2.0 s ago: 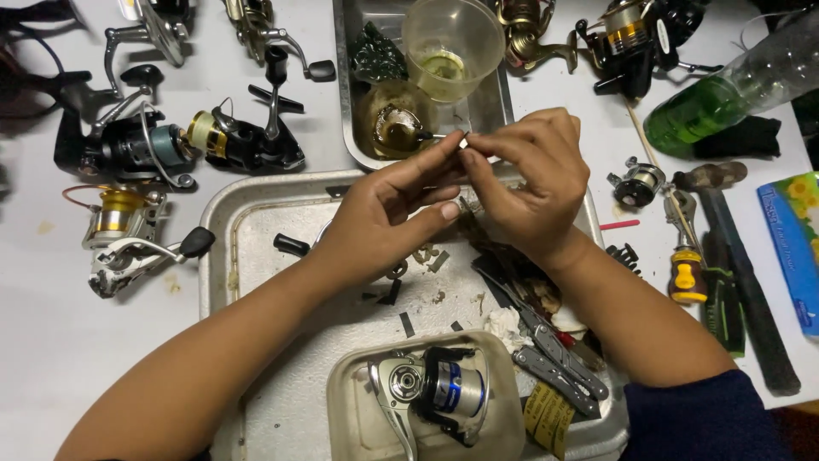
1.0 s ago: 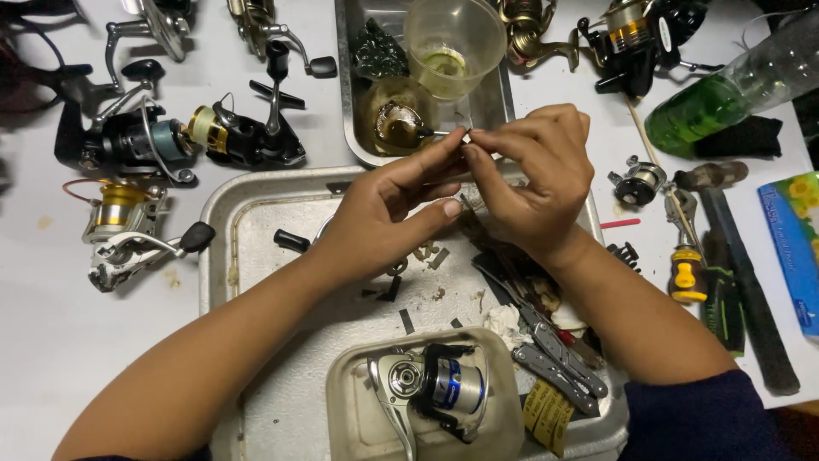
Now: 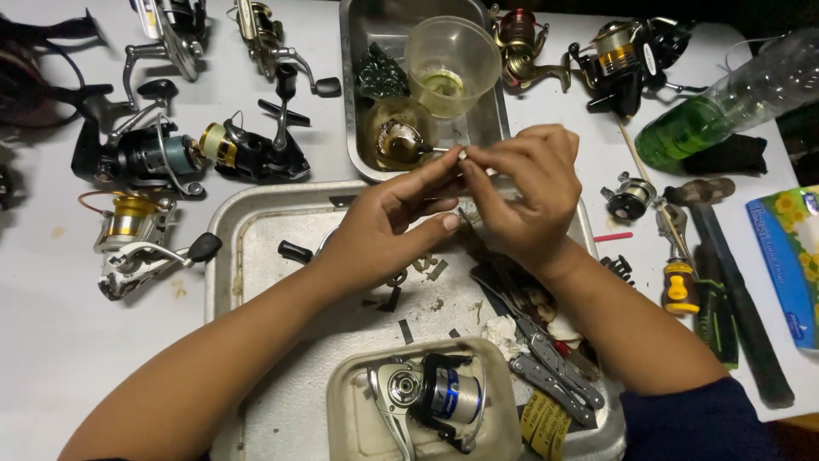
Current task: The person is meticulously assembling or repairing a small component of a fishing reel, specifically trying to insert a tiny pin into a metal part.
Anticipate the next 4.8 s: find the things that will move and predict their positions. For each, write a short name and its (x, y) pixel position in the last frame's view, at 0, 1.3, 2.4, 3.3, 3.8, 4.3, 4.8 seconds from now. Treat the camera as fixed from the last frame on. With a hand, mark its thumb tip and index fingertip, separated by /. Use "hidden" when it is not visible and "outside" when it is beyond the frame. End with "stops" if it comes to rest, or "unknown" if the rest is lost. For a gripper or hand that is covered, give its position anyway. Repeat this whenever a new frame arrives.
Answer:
small shiny metal roller: (462, 155) (449, 172) (463, 154) stops
right hand: (465, 164)/(476, 158) (450, 180)/(463, 172) (467, 161)/(478, 156) (459, 166)/(473, 161) (462, 163)/(474, 158) stops

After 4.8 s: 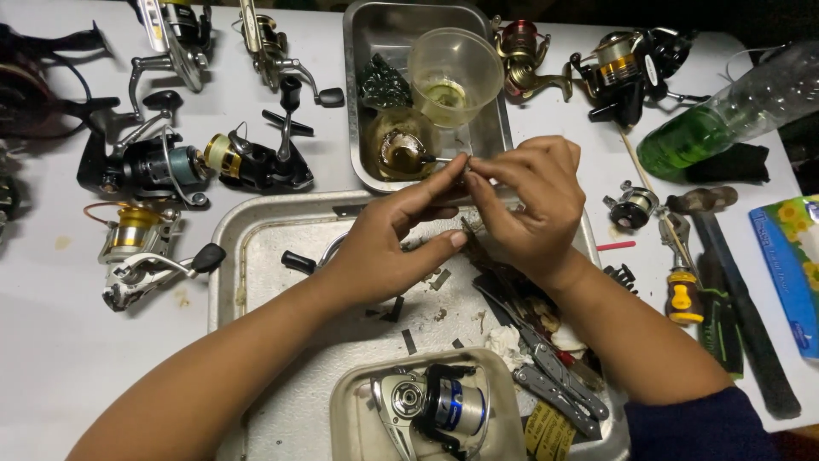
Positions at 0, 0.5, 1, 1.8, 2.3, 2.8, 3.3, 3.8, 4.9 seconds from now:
small shiny metal roller: (467, 166) (462, 177) (463, 180) (471, 162) (471, 160) (472, 162) (473, 161) (472, 166) (460, 182)
right hand: (469, 175)/(478, 167) (463, 186)/(476, 174) (462, 184)/(473, 178) (476, 172)/(482, 168) (474, 168)/(480, 160) (476, 170)/(482, 163) (477, 167)/(484, 162) (475, 176)/(481, 168) (463, 190)/(470, 182)

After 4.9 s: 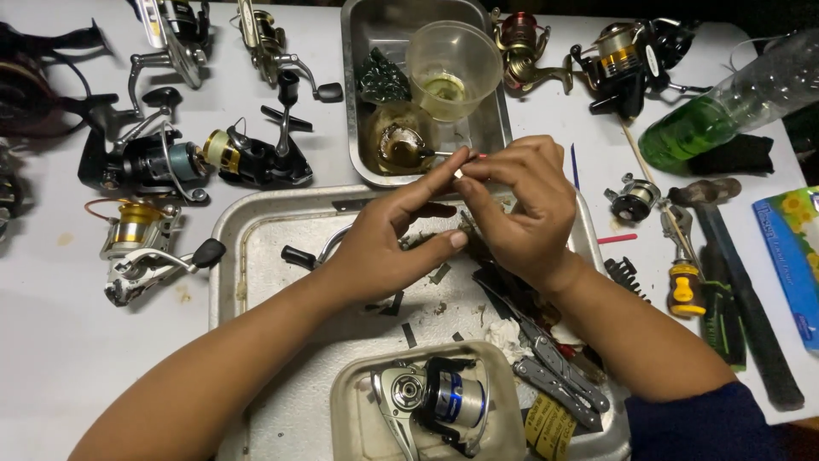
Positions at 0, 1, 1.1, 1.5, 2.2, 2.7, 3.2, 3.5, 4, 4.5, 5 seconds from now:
small shiny metal roller: (458, 174) (467, 163) (466, 162) (469, 165) (466, 167) (463, 163) (466, 162) (462, 164) (469, 159) (463, 168) (469, 158)
right hand: (462, 183)/(469, 174) (463, 170)/(474, 160) (462, 168)/(474, 159) (468, 169)/(477, 169) (466, 174)/(477, 172) (460, 172)/(470, 155) (464, 171)/(475, 162) (461, 172)/(470, 163) (466, 166)/(473, 157) (460, 176)/(467, 171) (468, 165)/(475, 159)

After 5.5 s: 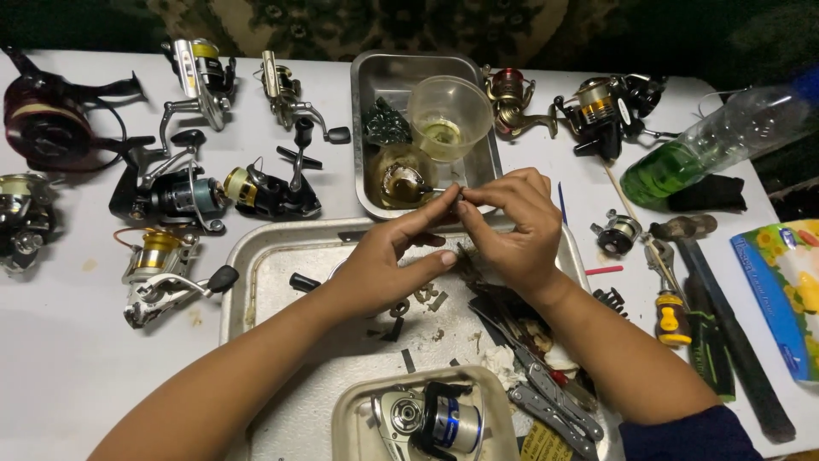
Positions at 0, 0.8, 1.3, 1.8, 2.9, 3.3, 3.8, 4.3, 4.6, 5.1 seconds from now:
small shiny metal roller: (461, 196) (461, 196) (456, 210) (452, 207) (452, 212) (459, 209) (450, 208) (445, 207) hidden hidden
left hand: (455, 259)/(456, 188) (453, 256)/(457, 191) (447, 242)/(450, 202) (435, 227)/(446, 202) (430, 215)/(432, 200) (425, 208)/(429, 197) (423, 217)/(427, 201) (425, 213)/(425, 198) (429, 214)/(427, 204) (429, 216)/(434, 205)
right hand: (458, 202)/(464, 196) (459, 200)/(465, 195) (455, 218)/(460, 211) (448, 213)/(455, 206) (447, 218)/(455, 213) (454, 212)/(464, 210) (450, 212)/(452, 204) (447, 211)/(447, 201) (435, 225)/(434, 220) (434, 224)/(437, 218)

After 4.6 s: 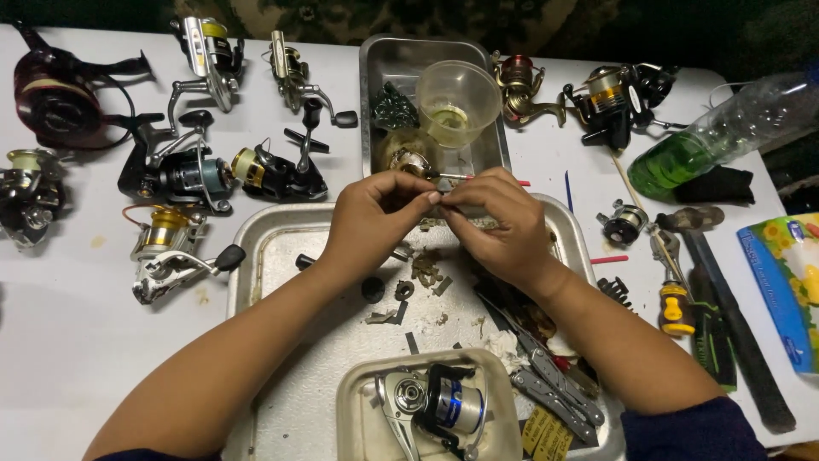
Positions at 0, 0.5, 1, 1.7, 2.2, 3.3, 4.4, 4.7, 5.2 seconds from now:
small shiny metal roller: hidden hidden hidden (450, 194) (455, 191) (467, 185) (465, 182) (468, 177) (472, 179)
left hand: (435, 196)/(434, 186) (436, 197)/(441, 187) (439, 200)/(446, 180) (445, 209)/(451, 180) (449, 214)/(453, 181) (460, 239)/(464, 177) (461, 241)/(464, 173) stops
right hand: (442, 206)/(441, 202) (440, 206)/(444, 199) (448, 201)/(450, 193) (451, 195)/(455, 189) (452, 194)/(459, 191) (464, 189)/(473, 187) (463, 188)/(470, 185) (470, 183)/(475, 180) (472, 184)/(477, 182)

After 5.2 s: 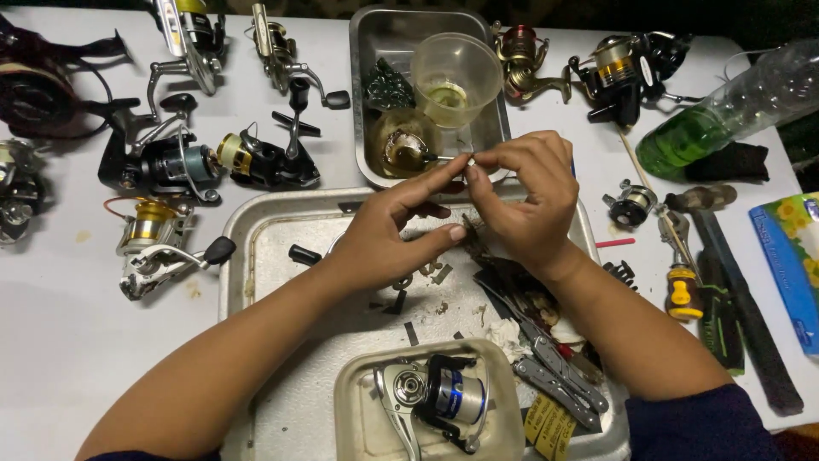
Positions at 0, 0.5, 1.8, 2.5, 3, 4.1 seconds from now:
small shiny metal roller: (471, 161) (467, 169) (459, 176) (495, 154) hidden hidden
thin dark strip: hidden hidden hidden (432, 163) (416, 148) (423, 142)
left hand: (462, 235)/(464, 158) (464, 238)/(466, 156) (453, 211)/(452, 168) (416, 164)/(425, 148) (408, 155)/(416, 142) (413, 152)/(424, 132)
right hand: (471, 167)/(477, 165) (466, 177)/(473, 174) (457, 182)/(463, 177) (506, 154)/(488, 129) (491, 261)/(481, 270) (467, 218)/(463, 204)

